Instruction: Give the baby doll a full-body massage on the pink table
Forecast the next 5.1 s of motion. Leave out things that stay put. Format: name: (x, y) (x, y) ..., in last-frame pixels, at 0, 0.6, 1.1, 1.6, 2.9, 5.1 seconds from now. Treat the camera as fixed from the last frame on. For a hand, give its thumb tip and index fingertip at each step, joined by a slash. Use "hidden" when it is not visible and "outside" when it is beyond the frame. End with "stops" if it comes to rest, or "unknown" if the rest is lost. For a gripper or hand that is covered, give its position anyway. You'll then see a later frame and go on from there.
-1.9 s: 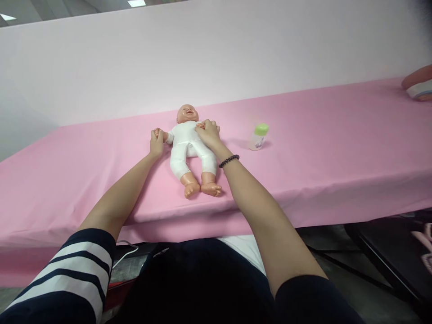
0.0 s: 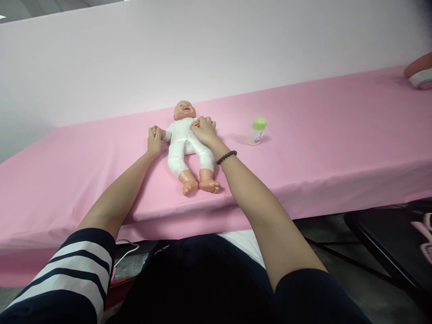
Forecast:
left hand: (158, 127)/(158, 131) (159, 126)/(158, 131) (155, 124)/(153, 123) (156, 125)/(156, 126) (171, 134)/(168, 129) (148, 127)/(147, 128)
right hand: (192, 125)/(194, 123) (194, 125)/(194, 124) (206, 110)/(204, 112) (205, 111)/(205, 111) (199, 122)/(198, 117) (229, 115)/(227, 115)

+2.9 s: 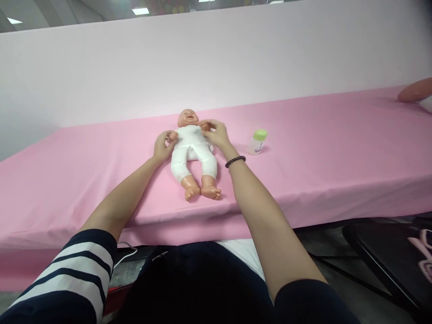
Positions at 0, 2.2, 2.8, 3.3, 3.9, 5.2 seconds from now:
left hand: (175, 140)/(172, 135) (153, 132)/(151, 133) (174, 138)/(169, 134) (153, 133)/(149, 134) (158, 131)/(155, 133) (163, 132)/(159, 134)
right hand: (203, 130)/(201, 125) (231, 125)/(229, 125) (197, 132)/(198, 126) unknown

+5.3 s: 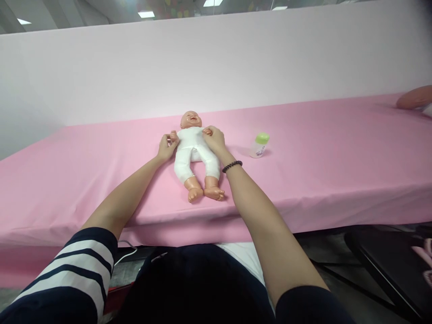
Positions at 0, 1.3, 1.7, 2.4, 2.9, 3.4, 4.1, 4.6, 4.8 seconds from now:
left hand: (178, 139)/(172, 138) (159, 134)/(158, 134) (158, 134)/(158, 133) (160, 133)/(159, 134) (162, 132)/(160, 134) (163, 132)/(161, 133) (164, 132)/(162, 133) stops
right hand: (205, 135)/(204, 134) (212, 127)/(212, 129) (210, 130)/(209, 130) (207, 131)/(206, 131) stops

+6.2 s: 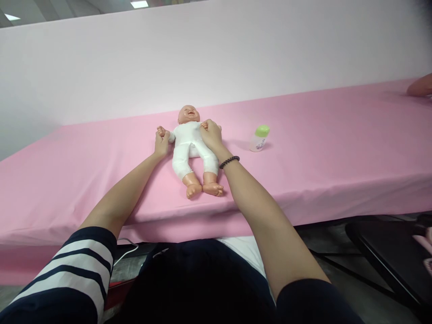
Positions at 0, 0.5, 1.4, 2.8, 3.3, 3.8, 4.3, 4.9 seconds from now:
left hand: (168, 129)/(164, 133) (168, 129)/(164, 134) (169, 130)/(165, 134) (173, 131)/(168, 136) stops

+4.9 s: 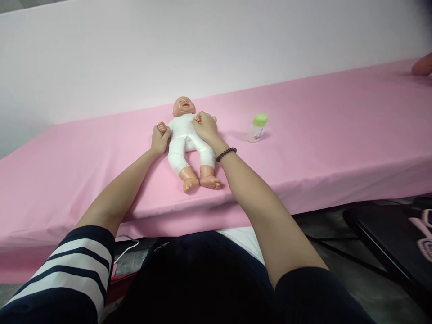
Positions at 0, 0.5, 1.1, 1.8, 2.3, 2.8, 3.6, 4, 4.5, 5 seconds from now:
left hand: (170, 128)/(163, 130) (171, 128)/(164, 130) (171, 129)/(164, 130) (171, 129)/(164, 130) (170, 129)/(164, 130) (170, 129)/(164, 130) (173, 128)/(170, 126) stops
right hand: (196, 121)/(194, 121) (196, 120)/(193, 122) (195, 121)/(193, 122) (195, 121)/(194, 122) (195, 121)/(194, 122) (195, 121)/(193, 122) (198, 112)/(195, 114) stops

